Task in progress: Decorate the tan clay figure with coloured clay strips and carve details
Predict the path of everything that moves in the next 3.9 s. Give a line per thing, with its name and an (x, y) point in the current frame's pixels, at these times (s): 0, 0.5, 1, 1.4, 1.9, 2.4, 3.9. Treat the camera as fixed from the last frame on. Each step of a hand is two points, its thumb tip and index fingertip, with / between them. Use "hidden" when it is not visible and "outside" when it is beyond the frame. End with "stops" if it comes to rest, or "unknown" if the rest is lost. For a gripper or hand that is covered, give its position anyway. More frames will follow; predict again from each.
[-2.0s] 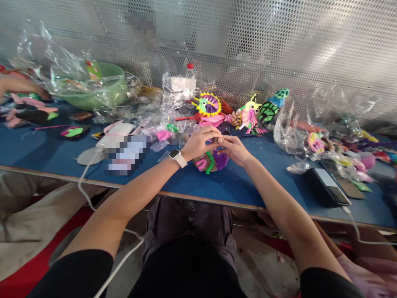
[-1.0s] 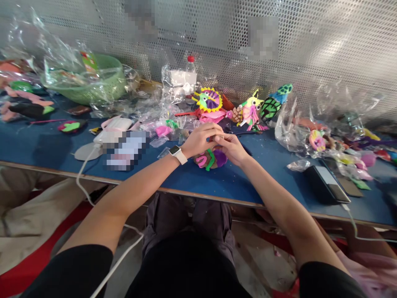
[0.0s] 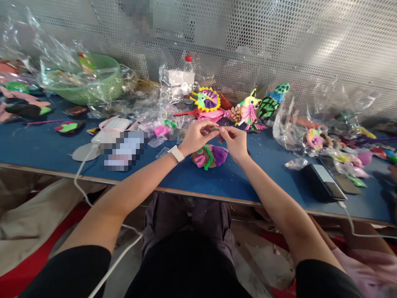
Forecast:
flat tan clay piece: (218, 130) (217, 128) (217, 129) (215, 127) (217, 127) (218, 128) (229, 128)
left hand: (222, 132)/(219, 128) (220, 129)/(219, 129) (221, 131)/(217, 132) (219, 129)/(216, 130) (222, 133)/(217, 132) (221, 128)/(218, 131) (222, 158)/(218, 151)
right hand: (219, 127)/(216, 131) (216, 129)/(215, 128) (218, 127)/(217, 129) (213, 130)/(215, 135) (218, 128)/(217, 129) (220, 127)/(219, 131) (229, 120)/(229, 132)

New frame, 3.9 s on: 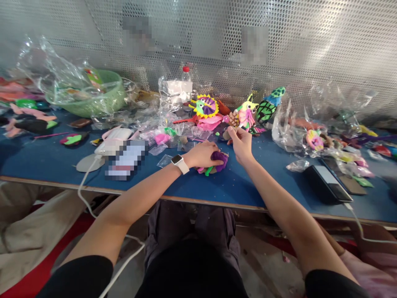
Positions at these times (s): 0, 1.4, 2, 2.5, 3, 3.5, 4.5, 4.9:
tan clay figure with purple, green and pink decoration: (212, 163) (205, 158) (204, 157) (206, 155) (209, 148) (209, 145) (207, 149) (207, 148)
flat tan clay piece: (228, 133) (227, 129) (225, 132) (225, 130) (217, 119) (215, 116) (209, 120) (212, 119)
left hand: (222, 163)/(218, 156) (225, 145)/(205, 151) (225, 142)/(203, 147) (227, 140)/(203, 145) (219, 129)/(214, 121) (215, 126)/(212, 121) (216, 122)/(212, 127) (214, 121)/(213, 126)
right hand: (227, 126)/(227, 137) (221, 131)/(223, 131) (216, 135)/(220, 134) (216, 135)/(219, 133) (222, 132)/(218, 131) (212, 138)/(215, 121) (212, 141)/(210, 128) (214, 139)/(212, 125)

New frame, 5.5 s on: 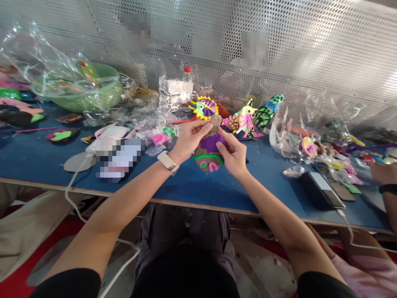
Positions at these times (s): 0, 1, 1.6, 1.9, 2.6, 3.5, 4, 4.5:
flat tan clay piece: (215, 122) (211, 123) (214, 125) (221, 124) (223, 127) (223, 127) (221, 128) (221, 130)
left hand: (216, 124)/(214, 131) (219, 129)/(215, 130) (222, 131)/(216, 132) (221, 131)/(217, 131) (223, 130)/(222, 128) (219, 128)/(225, 123) (220, 129)/(226, 126) (218, 131)/(224, 128)
right hand: (216, 142)/(214, 128) (216, 143)/(215, 128) (215, 144)/(216, 131) (218, 139)/(219, 130) (221, 136)/(222, 136) (225, 132)/(225, 125) (218, 136)/(216, 135) (214, 136)/(214, 137)

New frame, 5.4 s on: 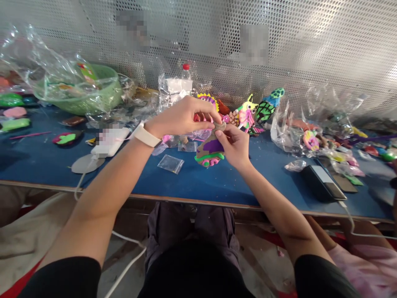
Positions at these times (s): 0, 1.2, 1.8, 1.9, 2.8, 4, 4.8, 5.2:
tan clay figure with purple, green and pink decoration: (210, 150) (216, 150) (222, 150) (223, 150) (228, 152) (205, 176) (208, 176) (205, 175)
flat tan clay piece: (220, 127) hidden hidden hidden (234, 128) (225, 160) (222, 161) (222, 162)
left hand: (218, 129)/(220, 128) (230, 132)/(224, 120) (233, 124)/(225, 124) (234, 124)/(226, 124) (238, 139)/(230, 135) (217, 169)/(216, 161) (220, 175)/(221, 168) (197, 149)/(198, 147)
right hand: (216, 131)/(214, 135) (218, 129)/(217, 136) (230, 125)/(224, 127) (230, 125)/(225, 126) (235, 125)/(235, 126) (228, 162)/(227, 158) (223, 163)/(217, 163) (222, 161)/(218, 162)

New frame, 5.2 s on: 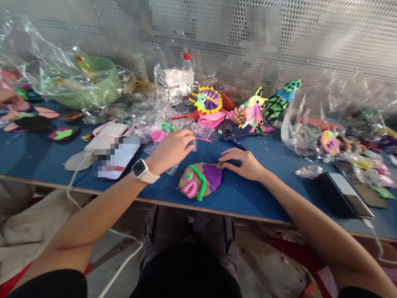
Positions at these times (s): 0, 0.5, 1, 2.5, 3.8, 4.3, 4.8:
tan clay figure with purple, green and pink decoration: (201, 180) (201, 179) (201, 179) (201, 181) (204, 165) stops
small tan clay bit: hidden (211, 132) (219, 140) (225, 163) (221, 135) (225, 131) (222, 128)
left hand: (195, 149)/(197, 146) (209, 137)/(209, 135) (226, 138)/(213, 148) (222, 173)/(216, 166) (227, 142)/(220, 144) (227, 136)/(221, 142) (226, 134)/(221, 134)
right hand: (222, 164)/(218, 164) (218, 139)/(212, 135) (216, 142)/(212, 142) (223, 162)/(222, 161) (219, 139)/(224, 127) (220, 136)/(229, 130) (224, 134)/(227, 135)

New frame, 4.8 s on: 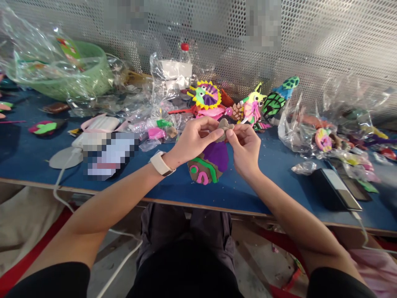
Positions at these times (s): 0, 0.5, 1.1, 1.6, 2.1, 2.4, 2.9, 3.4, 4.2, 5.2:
tan clay figure with purple, green and pink decoration: (209, 161) (208, 144) (210, 152) (212, 152) (213, 155) (213, 153) (211, 155) (212, 157) (221, 159) (228, 157)
small tan clay bit: (224, 124) (214, 113) (222, 117) (223, 118) (225, 119) (228, 118) (227, 121) (228, 122) (234, 124) hidden
left hand: (229, 130)/(222, 130) (224, 120)/(216, 125) (218, 120)/(222, 123) (223, 129)/(220, 128) (227, 129)/(222, 129) (228, 129)/(225, 129) (232, 132)/(227, 128) (230, 132)/(230, 114) (225, 132)/(226, 122) (240, 128)/(230, 129)
right hand: (225, 130)/(227, 132) (214, 127)/(218, 127) (225, 132)/(225, 116) (227, 132)/(225, 119) (228, 123)/(225, 125) (229, 123)/(224, 130) (231, 125)/(225, 132) (231, 126)/(227, 131) (232, 128)/(227, 133) (235, 122)/(231, 126)

